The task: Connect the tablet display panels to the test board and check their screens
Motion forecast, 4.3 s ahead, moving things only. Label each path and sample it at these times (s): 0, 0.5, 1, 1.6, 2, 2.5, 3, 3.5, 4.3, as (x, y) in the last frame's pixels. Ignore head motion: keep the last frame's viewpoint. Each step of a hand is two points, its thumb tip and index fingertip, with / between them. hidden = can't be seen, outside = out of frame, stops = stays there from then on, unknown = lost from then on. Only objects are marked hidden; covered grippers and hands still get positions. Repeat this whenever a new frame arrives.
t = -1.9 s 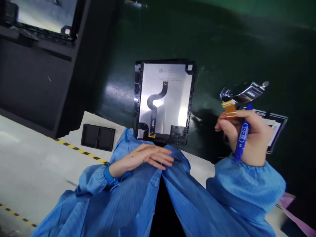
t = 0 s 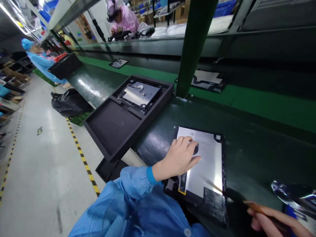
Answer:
tablet display panel: (200, 170) (200, 170) (209, 168) (206, 160) (204, 158) (201, 158) (199, 157) (196, 161) (196, 161)
blue marker pen: hidden outside outside outside outside outside outside outside (227, 226)
orange flex cable: hidden (236, 196) (232, 197) (229, 196) (230, 198) (230, 197) (229, 197) (253, 202) (253, 202)
left hand: (202, 157)/(197, 145) (196, 143)/(194, 143) (213, 165)/(202, 171) (231, 191)/(226, 194) (233, 192)/(228, 195) (233, 196)/(228, 197) (230, 196)/(226, 197) (161, 169)/(159, 177) (169, 186)/(161, 198)

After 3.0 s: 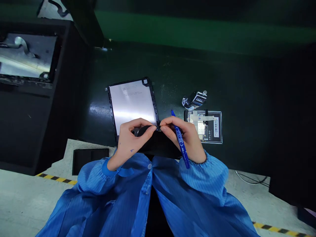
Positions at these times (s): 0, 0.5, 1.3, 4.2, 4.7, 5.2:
tablet display panel: (133, 109) (132, 114) (132, 114) hidden hidden (146, 123)
blue marker pen: (180, 140) (219, 151) (159, 147) (224, 130) (218, 145) (197, 154)
orange flex cable: (162, 126) (175, 120) (175, 120) (175, 120) (175, 120) hidden
left hand: (155, 126)/(154, 129) (105, 140)/(109, 147) (122, 148)/(120, 161) unknown
right hand: (160, 125)/(160, 129) (225, 123)/(207, 103) (136, 134)/(143, 142) (212, 116)/(207, 113) (199, 127)/(199, 123) (172, 142)/(167, 134)

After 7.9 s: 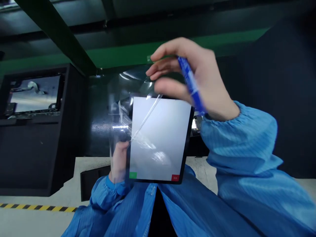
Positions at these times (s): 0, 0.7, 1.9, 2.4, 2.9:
tablet display panel: (159, 140) (164, 146) (164, 147) (160, 145) (155, 136)
blue marker pen: (192, 86) (195, 79) (185, 84) (189, 84) (197, 83)
clear protective film: (136, 122) (106, 111) (103, 113) (98, 112) (142, 125)
left hand: (124, 139)/(125, 143) (127, 137)/(122, 143) (123, 136)/(121, 130) (123, 135)/(122, 137) (126, 132)/(130, 136)
right hand: (149, 88)/(149, 64) (176, 69)/(160, 66) (167, 77)/(159, 76) (171, 75)/(162, 73) (177, 71)/(170, 78)

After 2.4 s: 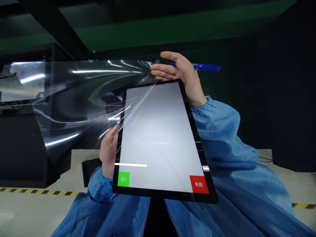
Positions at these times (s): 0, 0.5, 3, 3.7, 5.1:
tablet display panel: (159, 138) (153, 129) (132, 141) (137, 127) outside
blue marker pen: (196, 67) (205, 66) (205, 110) (187, 121) (202, 80)
clear protective film: (89, 102) (139, 117) hidden hidden hidden
left hand: (119, 128)/(119, 129) (122, 124)/(126, 128) (111, 133)/(125, 126) (122, 109)/(132, 93) outside
right hand: (174, 56)/(163, 54) (182, 50)/(174, 59) (168, 103)/(176, 91) (162, 109)/(175, 109) (185, 72)/(186, 73)

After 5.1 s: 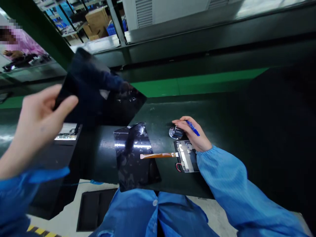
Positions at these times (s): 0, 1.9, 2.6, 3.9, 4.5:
tablet display panel: (99, 89) (90, 100) stops
tablet display panel: (136, 157) (118, 152) (141, 154) (142, 151) (143, 149)
blue marker pen: (193, 128) (184, 163) (173, 165) (172, 172) (172, 173)
orange flex cable: (159, 155) (163, 141) (154, 152) (154, 159) (155, 161)
left hand: (80, 101)/(86, 98) (111, 175)/(114, 176) (146, 144)/(144, 135) (150, 158)/(149, 161) (151, 159)/(151, 162)
right hand: (177, 122)/(180, 120) (164, 148)/(168, 150) (155, 153)/(156, 151) (152, 158)/(156, 166) (152, 161)/(158, 169)

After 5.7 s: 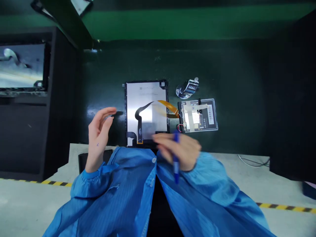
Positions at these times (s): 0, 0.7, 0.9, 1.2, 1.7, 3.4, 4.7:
tablet display panel: (147, 113) (157, 84) (126, 92) (132, 125) (141, 121) (136, 118) (136, 117)
blue marker pen: (176, 157) (212, 163) (221, 165) (214, 116) (222, 119) (213, 115) (214, 115)
left hand: (114, 116)/(118, 108) (129, 111)/(134, 113) (107, 109)/(108, 109) (110, 117)/(115, 109) (118, 117)/(123, 119) (115, 118)/(120, 122) (114, 116)/(117, 113)

